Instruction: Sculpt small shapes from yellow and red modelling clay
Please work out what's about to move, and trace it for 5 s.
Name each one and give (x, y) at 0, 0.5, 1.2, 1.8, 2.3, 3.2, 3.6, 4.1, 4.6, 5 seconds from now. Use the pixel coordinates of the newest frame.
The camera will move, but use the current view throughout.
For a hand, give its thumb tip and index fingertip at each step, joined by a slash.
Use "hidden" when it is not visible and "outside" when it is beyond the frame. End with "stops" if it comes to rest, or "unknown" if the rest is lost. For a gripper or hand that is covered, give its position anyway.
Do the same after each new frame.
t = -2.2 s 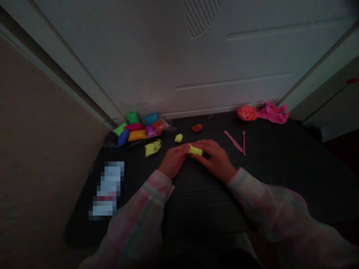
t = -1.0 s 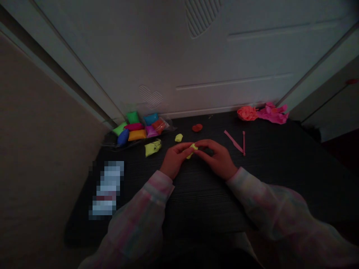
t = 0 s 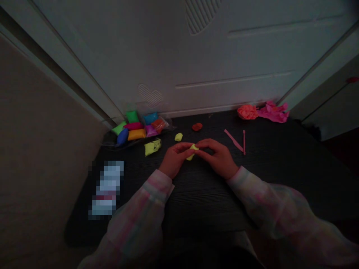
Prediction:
large piece of yellow modelling clay: (192, 151) (189, 146) (194, 147) (195, 148) (194, 148) (194, 142) (193, 146) (194, 145) (194, 147) (195, 148)
left hand: (195, 151)/(193, 146) (192, 150)/(184, 134) (194, 155)/(194, 146) (191, 154)/(192, 150) (190, 152)/(192, 152) (190, 147)/(191, 144) (190, 147)/(190, 147) (193, 150)/(193, 146) (197, 152)/(196, 145) (197, 153)/(197, 147)

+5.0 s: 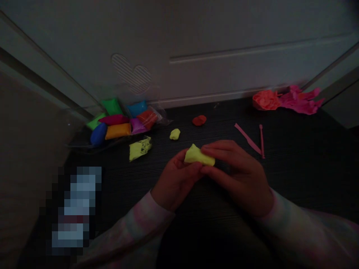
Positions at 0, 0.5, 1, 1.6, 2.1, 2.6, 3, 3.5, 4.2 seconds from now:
large piece of yellow modelling clay: (199, 155) (202, 157) (202, 153) (203, 155) (205, 155) (205, 155) (198, 168) (197, 161) (201, 159)
left hand: (202, 164)/(200, 152) (204, 167)/(202, 151) (196, 160)/(193, 153) (198, 161)/(201, 159) (196, 159)/(198, 154) (196, 159)/(196, 155) (196, 162)/(195, 154) (197, 159)/(193, 152) (203, 164)/(199, 156)
right hand: (203, 168)/(197, 154) (205, 169)/(199, 151) (206, 163)/(198, 152) (204, 164)/(197, 155) (203, 165)/(199, 154) (206, 164)/(201, 148) (205, 164)/(202, 161) (206, 163)/(201, 160) (207, 160)/(203, 160)

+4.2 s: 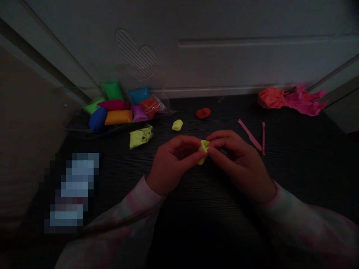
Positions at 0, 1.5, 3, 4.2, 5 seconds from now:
large piece of yellow modelling clay: (204, 150) (201, 147) (202, 141) (196, 149) (192, 151)
left hand: (206, 154)/(202, 147) (198, 156)/(201, 143) (197, 149)/(194, 135) (195, 154)/(196, 146) (193, 152)/(194, 143)
right hand: (210, 151)/(205, 151) (208, 158)/(206, 153) (208, 151)/(211, 139) (197, 159)/(195, 148) (202, 158)/(199, 144)

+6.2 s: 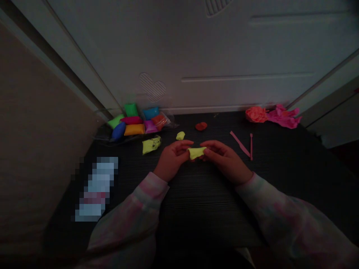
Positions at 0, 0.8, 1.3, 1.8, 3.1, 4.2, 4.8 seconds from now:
large piece of yellow modelling clay: (196, 152) (198, 151) (195, 157) (187, 152) (196, 146) (198, 148) (200, 151)
left hand: (193, 154)/(195, 147) (196, 153)/(197, 148) (209, 170)/(206, 145) (202, 156)/(203, 154) (195, 150)/(194, 148) (197, 152)/(195, 151) (198, 154)/(198, 149)
right hand: (203, 153)/(201, 146) (205, 149)/(202, 147) (201, 154)/(198, 155) (192, 166)/(189, 159) (202, 156)/(201, 144) (202, 156)/(200, 149) (203, 155)/(201, 150)

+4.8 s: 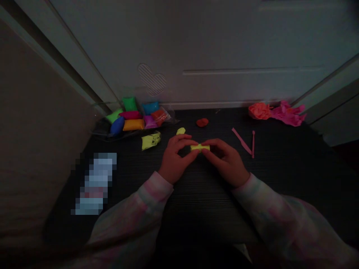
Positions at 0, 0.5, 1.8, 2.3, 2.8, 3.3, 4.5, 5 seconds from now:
left hand: (198, 151)/(199, 146) (199, 152)/(199, 148) (192, 143)/(190, 138) (195, 146)/(197, 146) (196, 146)/(199, 146) (197, 147)/(201, 148) (196, 151)/(200, 144) (197, 152)/(199, 148)

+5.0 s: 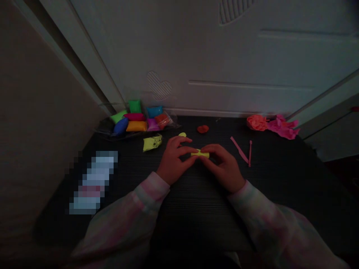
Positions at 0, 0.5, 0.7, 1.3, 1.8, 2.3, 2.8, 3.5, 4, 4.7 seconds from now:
left hand: (196, 157)/(199, 153) (197, 157)/(198, 152) (197, 158)/(199, 152) (197, 157)/(198, 154) (195, 155)/(195, 151) (192, 148)/(191, 148) (197, 155)/(195, 150) (197, 157)/(199, 153) stops

